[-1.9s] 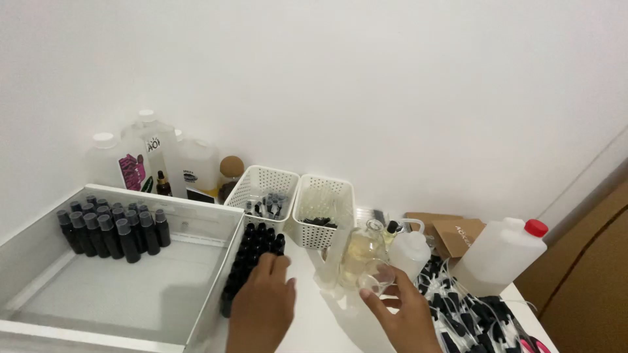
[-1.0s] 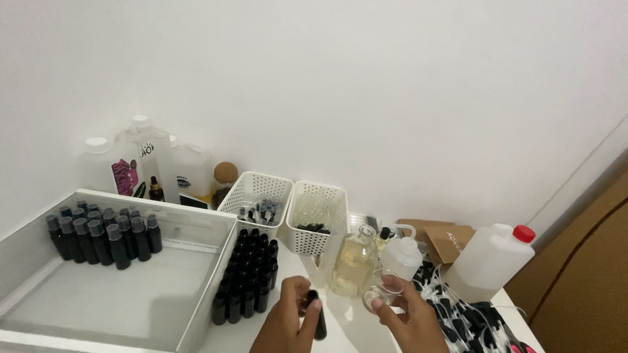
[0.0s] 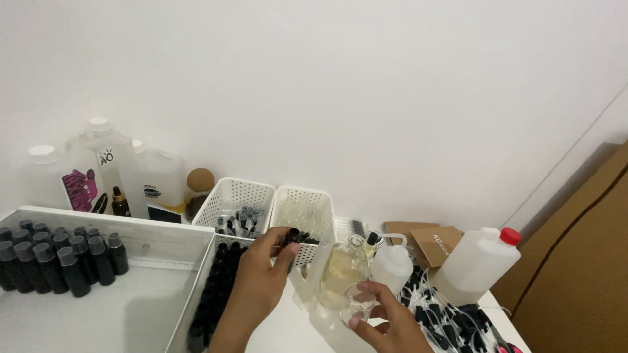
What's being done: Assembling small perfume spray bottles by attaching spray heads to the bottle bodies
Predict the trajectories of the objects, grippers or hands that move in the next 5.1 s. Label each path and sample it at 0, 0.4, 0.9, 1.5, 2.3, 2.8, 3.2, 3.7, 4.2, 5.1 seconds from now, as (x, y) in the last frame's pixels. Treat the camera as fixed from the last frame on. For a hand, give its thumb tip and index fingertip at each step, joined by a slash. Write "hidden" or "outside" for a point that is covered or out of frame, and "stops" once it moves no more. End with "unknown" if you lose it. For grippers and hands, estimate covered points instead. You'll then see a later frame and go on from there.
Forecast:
small black bottle: (290, 247) (306, 255) (314, 256) (306, 252) (298, 251) (298, 252) (297, 251) (296, 251) (294, 249) (290, 248)
small clear beaker: (359, 306) (362, 267) (345, 235) (337, 233) (321, 229) (320, 227) (320, 225) (316, 224) (314, 221) (304, 220)
left hand: (295, 246)/(293, 231) (311, 252)/(311, 237) (319, 254)/(319, 240) (314, 254)/(317, 241) (304, 249)/(308, 237) (301, 248)/(307, 235) (301, 248)/(307, 236) (297, 247)/(304, 234) stops
right hand: (350, 316)/(359, 286) (361, 277)/(360, 249) (351, 253)/(358, 217) (341, 248)/(338, 217) (329, 240)/(324, 209) (329, 239)/(321, 207) (331, 236)/(319, 207) (330, 233)/(314, 206) (329, 230)/(308, 205) (351, 225)/(291, 216)

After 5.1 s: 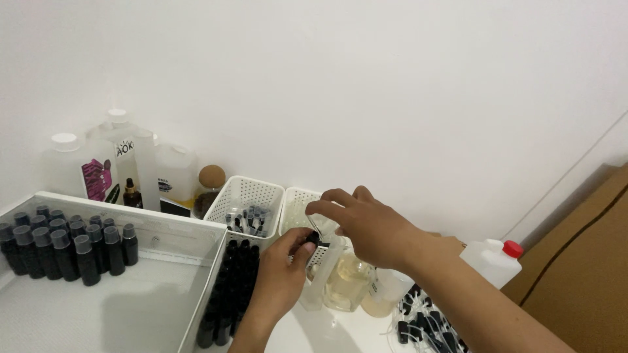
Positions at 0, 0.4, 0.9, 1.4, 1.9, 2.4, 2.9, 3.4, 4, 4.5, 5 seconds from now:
small black bottle: (305, 248) (305, 243) (295, 238) (295, 240) (290, 238) (286, 234) (289, 235) (309, 241) (288, 240) (281, 241) (293, 244)
small clear beaker: (327, 222) (366, 212) (366, 296) (366, 347) (366, 347) hidden hidden hidden hidden hidden hidden
black spray head with tube: hidden hidden hidden hidden (460, 329) (471, 266) (368, 253) (338, 230) (306, 222) (305, 217) (300, 217)
left hand: (309, 246)/(316, 236) (305, 238)/(306, 226) (292, 231)/(292, 221) (293, 240)/(290, 223) (290, 239)/(288, 221) (288, 237)/(285, 219) (292, 237)/(291, 220) (312, 243)/(323, 225) (299, 232)/(305, 222) (292, 231)/(296, 220) (289, 229)/(303, 232)
right hand: (367, 229)/(310, 217) (365, 233)/(367, 194) unknown

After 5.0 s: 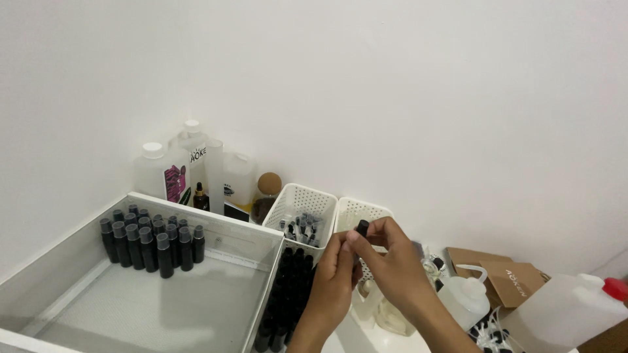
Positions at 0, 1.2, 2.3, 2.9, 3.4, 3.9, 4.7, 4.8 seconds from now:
small black bottle: (353, 257) hidden (340, 246) (403, 258) (435, 252) (423, 252) (421, 254) (414, 254)
black spray head with tube: (362, 229) (352, 220) (344, 222) (398, 218) (439, 213) (426, 211) (422, 214) (414, 214)
left hand: (349, 241)/(363, 245) (365, 250)/(353, 226) (353, 255)/(342, 225) (389, 242)/(375, 220) (322, 221)/(321, 214) (299, 223)/(300, 220) (301, 229)/(304, 222) (301, 220)/(305, 215)
right hand: (352, 233)/(365, 241) (343, 226)/(331, 230) (340, 232)/(337, 228) (412, 263)/(403, 242) (444, 258)/(422, 251) (432, 258)/(410, 249) (429, 261)/(411, 252) (423, 259)/(403, 252)

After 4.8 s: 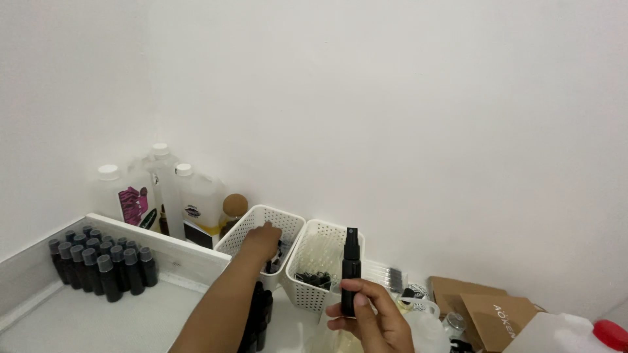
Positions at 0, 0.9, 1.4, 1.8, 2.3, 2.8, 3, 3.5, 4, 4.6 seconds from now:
small black bottle: (350, 288) (321, 294) (250, 280) (137, 273) (125, 288) (133, 280) (118, 290) stops
black spray head with tube: (351, 242) (321, 260) (205, 250) (133, 244) (125, 256) (118, 266) stops
small clear cap: hidden (318, 257) (195, 244) (133, 238) (125, 251) (117, 262) (114, 267) stops
glass bottle of yellowish liquid: (345, 341) (345, 341) (345, 341) (345, 341) (345, 341) (345, 341) (345, 341) (345, 341) (347, 340) outside
left hand: (267, 246)/(274, 241) (317, 225)/(332, 258) (246, 229)/(258, 244) (149, 238)/(142, 241) (118, 276)/(128, 274) (129, 273)/(130, 257) (236, 309)/(234, 295) outside/(323, 331) outside/(308, 351) outside/(310, 348)
right hand: (361, 295)/(344, 286) (330, 305)/(352, 296) (334, 306)/(357, 298) (360, 308)/(371, 299) (348, 312)/(350, 301) (369, 308)/(368, 298) (394, 307)/(388, 297) (392, 335)/(401, 318) (356, 350)/(386, 311) outside

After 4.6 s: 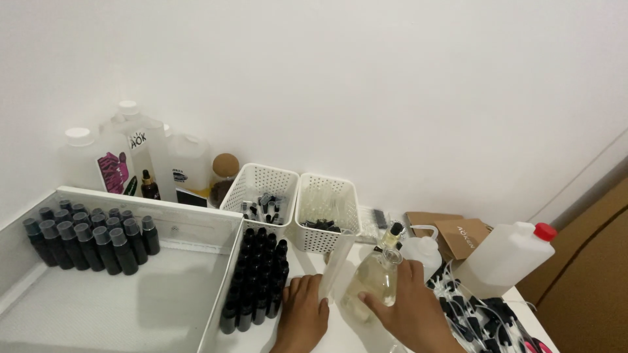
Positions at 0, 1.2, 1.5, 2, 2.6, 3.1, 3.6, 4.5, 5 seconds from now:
glass bottle of yellowish liquid: (374, 285) (391, 290) (396, 293) (407, 290) (418, 295) (412, 299) stops
right hand: (362, 295)/(395, 276) (381, 283)/(402, 240) (378, 285)/(380, 238) (382, 282)/(375, 234) stops

